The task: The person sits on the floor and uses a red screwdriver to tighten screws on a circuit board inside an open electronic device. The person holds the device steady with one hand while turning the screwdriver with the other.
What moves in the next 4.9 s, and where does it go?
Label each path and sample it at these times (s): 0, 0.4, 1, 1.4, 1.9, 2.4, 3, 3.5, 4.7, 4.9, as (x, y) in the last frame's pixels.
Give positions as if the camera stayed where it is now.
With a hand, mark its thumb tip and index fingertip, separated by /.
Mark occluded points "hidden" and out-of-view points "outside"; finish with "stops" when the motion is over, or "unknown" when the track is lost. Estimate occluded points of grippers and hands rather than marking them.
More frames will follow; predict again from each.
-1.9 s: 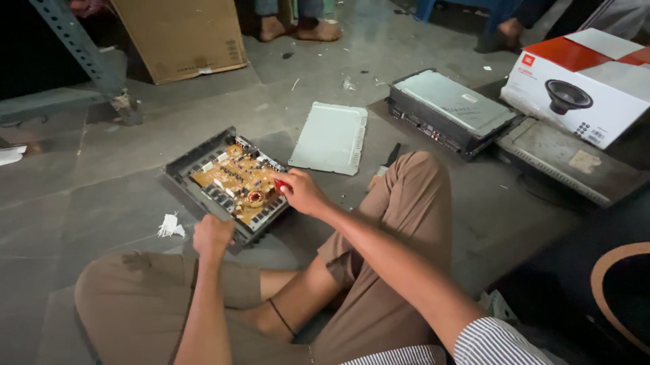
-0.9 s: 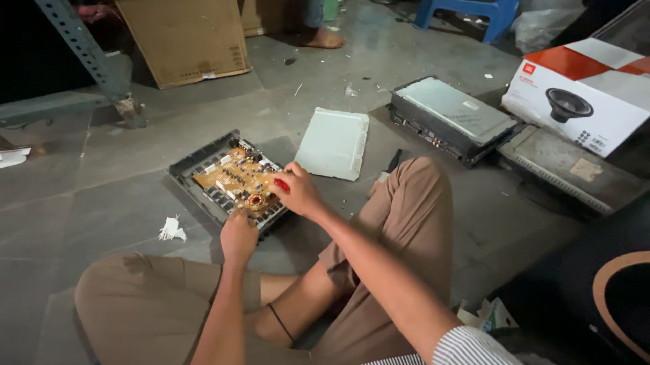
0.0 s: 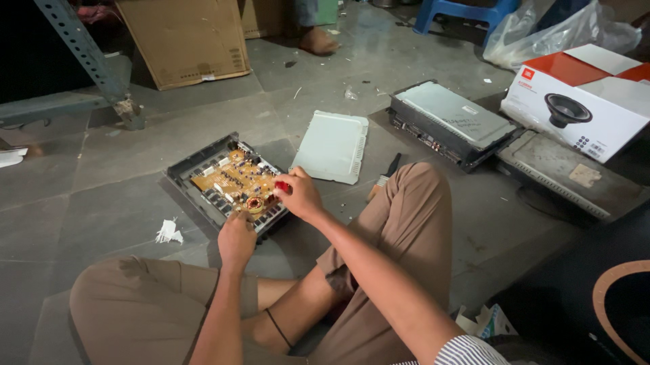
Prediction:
left hand: (247, 224)/(250, 219) (247, 224)/(250, 220) (247, 224)/(250, 220) (246, 224)/(250, 221) (246, 225)/(250, 220) (246, 226)/(249, 220) (247, 224)/(249, 220) (246, 222)/(248, 218) (279, 198)/(275, 187) (275, 198)/(272, 188)

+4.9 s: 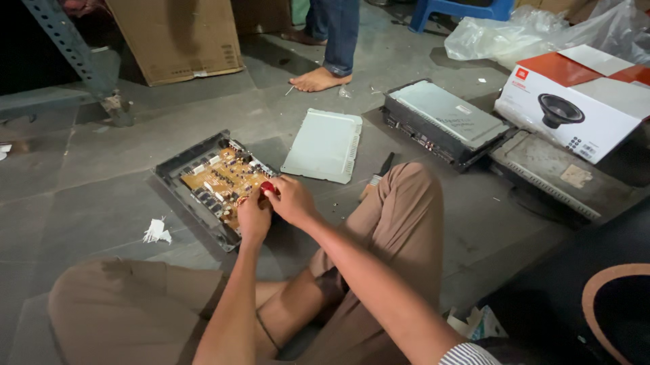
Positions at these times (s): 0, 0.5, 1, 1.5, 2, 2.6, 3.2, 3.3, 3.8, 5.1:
left hand: (266, 199)/(263, 188) (272, 201)/(266, 187) (274, 205)/(268, 190) (273, 199)/(270, 187) (269, 198)/(267, 190) (269, 201)/(266, 191) (272, 206)/(268, 195) (267, 200)/(266, 194) (270, 200)/(267, 199) (270, 206)/(262, 203)

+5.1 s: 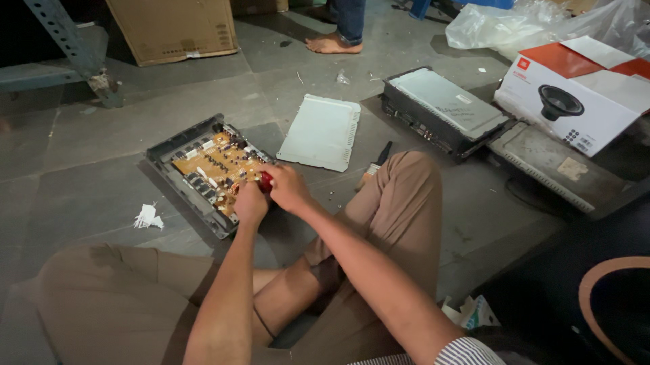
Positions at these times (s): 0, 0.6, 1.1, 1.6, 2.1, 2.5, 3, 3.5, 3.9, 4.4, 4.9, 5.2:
red screwdriver: (265, 181) (287, 156) (281, 168) (289, 167) (294, 166) (294, 165) (293, 166) (280, 169) (257, 183) (254, 186) stops
left hand: (266, 193)/(258, 190) (211, 190)/(208, 191) (200, 196)/(192, 195) (191, 199)/(193, 190) (188, 199)/(190, 194) (179, 197)/(182, 198) (171, 202)/(177, 198) (172, 202)/(174, 193) (173, 193)/(179, 190) (235, 191)/(235, 187) (242, 201)/(240, 190) (243, 200)/(240, 189)
right hand: (275, 182)/(258, 169) (294, 157)/(289, 141) (283, 168)/(281, 156) (289, 167)/(291, 158) (295, 166)/(296, 158) (295, 166)/(297, 160) (291, 167)/(296, 160) (276, 170)/(277, 160) (250, 188)/(251, 172) (250, 191)/(246, 176) stops

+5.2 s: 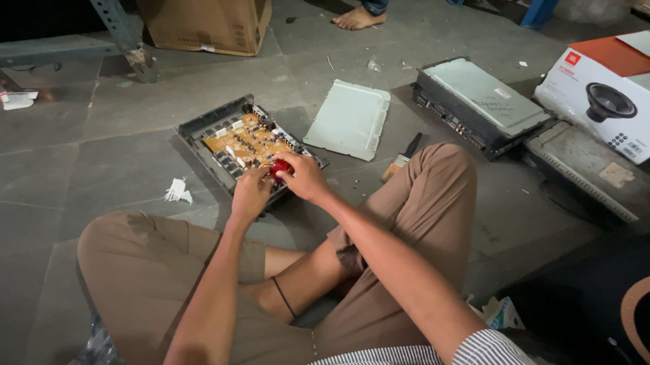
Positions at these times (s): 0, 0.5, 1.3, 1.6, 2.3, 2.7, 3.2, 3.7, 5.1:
right hand: (280, 172)/(275, 157) (281, 172)/(274, 157) (265, 165)/(277, 161) (272, 167)/(279, 162) (270, 170)/(267, 159) (275, 165)/(275, 159) (270, 171)/(269, 162) (269, 165)/(277, 161) (262, 166)/(275, 160)

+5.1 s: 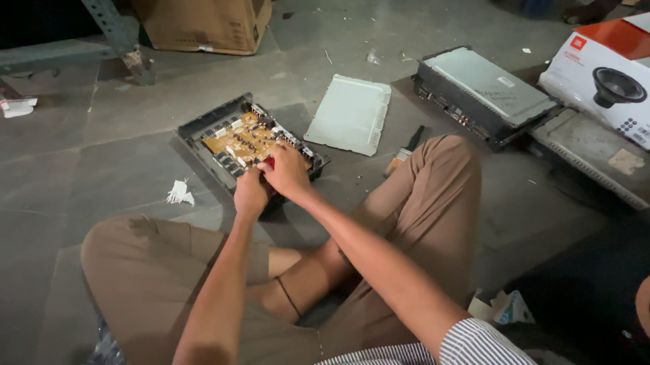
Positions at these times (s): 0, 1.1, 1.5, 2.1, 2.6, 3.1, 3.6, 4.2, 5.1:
right hand: (261, 165)/(273, 159) (261, 168)/(269, 154) (274, 171)/(262, 164) (270, 171)/(266, 165) (263, 170)/(268, 159) (263, 166)/(268, 157) (265, 169)/(270, 156) (269, 169)/(268, 162) (270, 162)/(274, 155)

